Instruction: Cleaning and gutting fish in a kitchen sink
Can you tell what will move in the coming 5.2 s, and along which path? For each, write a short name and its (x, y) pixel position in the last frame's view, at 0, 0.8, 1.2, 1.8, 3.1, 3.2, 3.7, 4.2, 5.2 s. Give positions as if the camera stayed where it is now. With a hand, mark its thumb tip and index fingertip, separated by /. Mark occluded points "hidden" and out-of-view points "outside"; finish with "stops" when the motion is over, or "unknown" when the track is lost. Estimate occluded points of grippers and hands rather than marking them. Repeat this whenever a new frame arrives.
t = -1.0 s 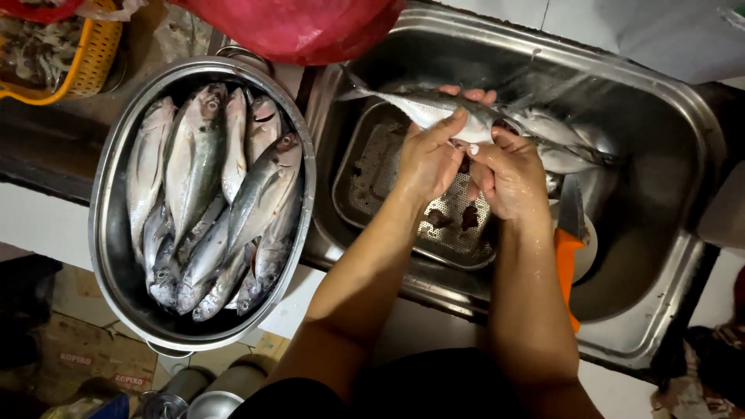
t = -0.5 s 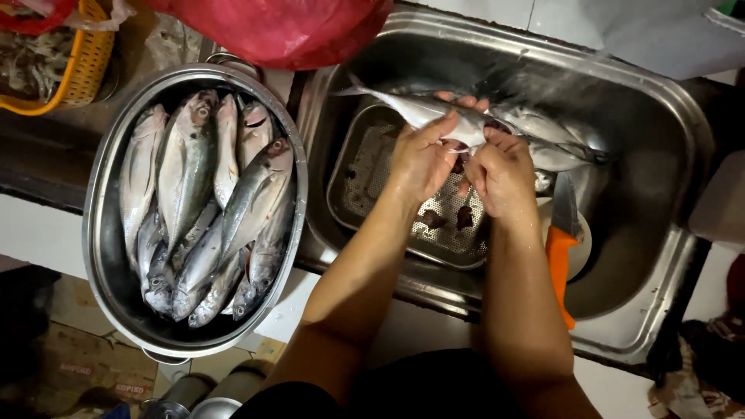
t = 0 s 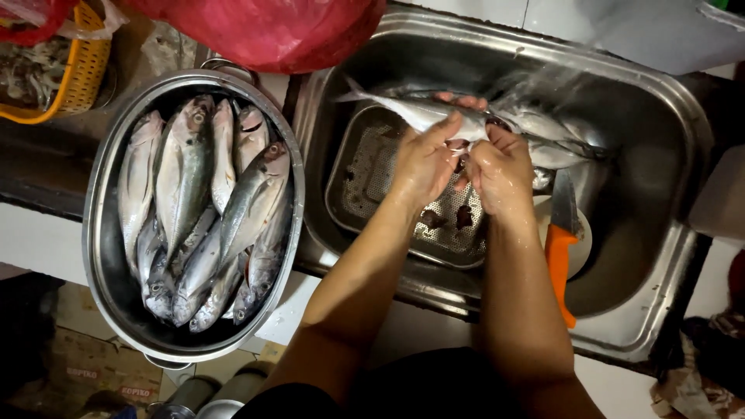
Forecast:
silver fish with slit belly: (442, 119) (450, 119) (456, 121) (452, 122) (479, 108) (479, 109) (493, 101) (470, 107) (463, 116)
left hand: (460, 113)/(459, 106) (447, 103)/(470, 109) (428, 103)/(433, 108) (433, 101)/(433, 112) (476, 132)/(472, 124) (469, 136)/(468, 127) (482, 130)/(479, 123) (462, 131)/(464, 128) (440, 106)/(446, 113)
right hand: (470, 151)/(465, 146) (455, 138)/(459, 143) (466, 139)/(473, 131) (469, 171)/(459, 145) (490, 125)/(483, 122) (497, 121)/(484, 129) (509, 112)/(491, 120) (486, 132)/(476, 133) (471, 156)/(467, 144)

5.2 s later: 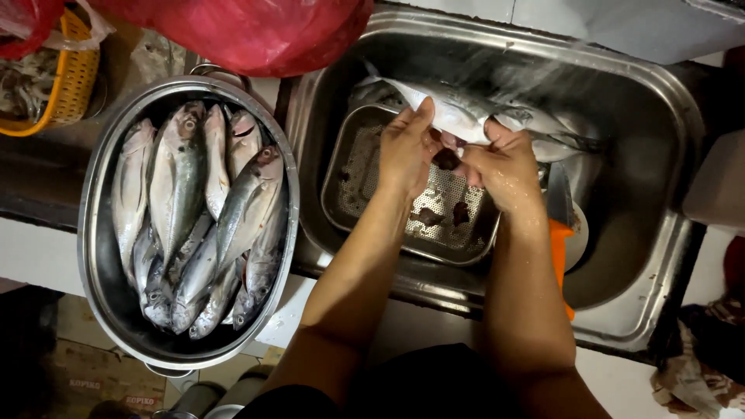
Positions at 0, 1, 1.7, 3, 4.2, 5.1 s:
silver fish with slit belly: (452, 113) (473, 106) (473, 103) (502, 94) (518, 87) (479, 102)
left hand: (429, 104)/(434, 110) (466, 116)/(465, 116) (466, 122)/(457, 113) (472, 132)/(484, 131) (466, 136)/(467, 119) (464, 133)/(466, 139)
right hand: (460, 153)/(456, 140) (482, 128)/(492, 110) (480, 134)/(485, 108) (513, 119)/(525, 96) (521, 117)/(522, 93) (503, 115)/(499, 132)

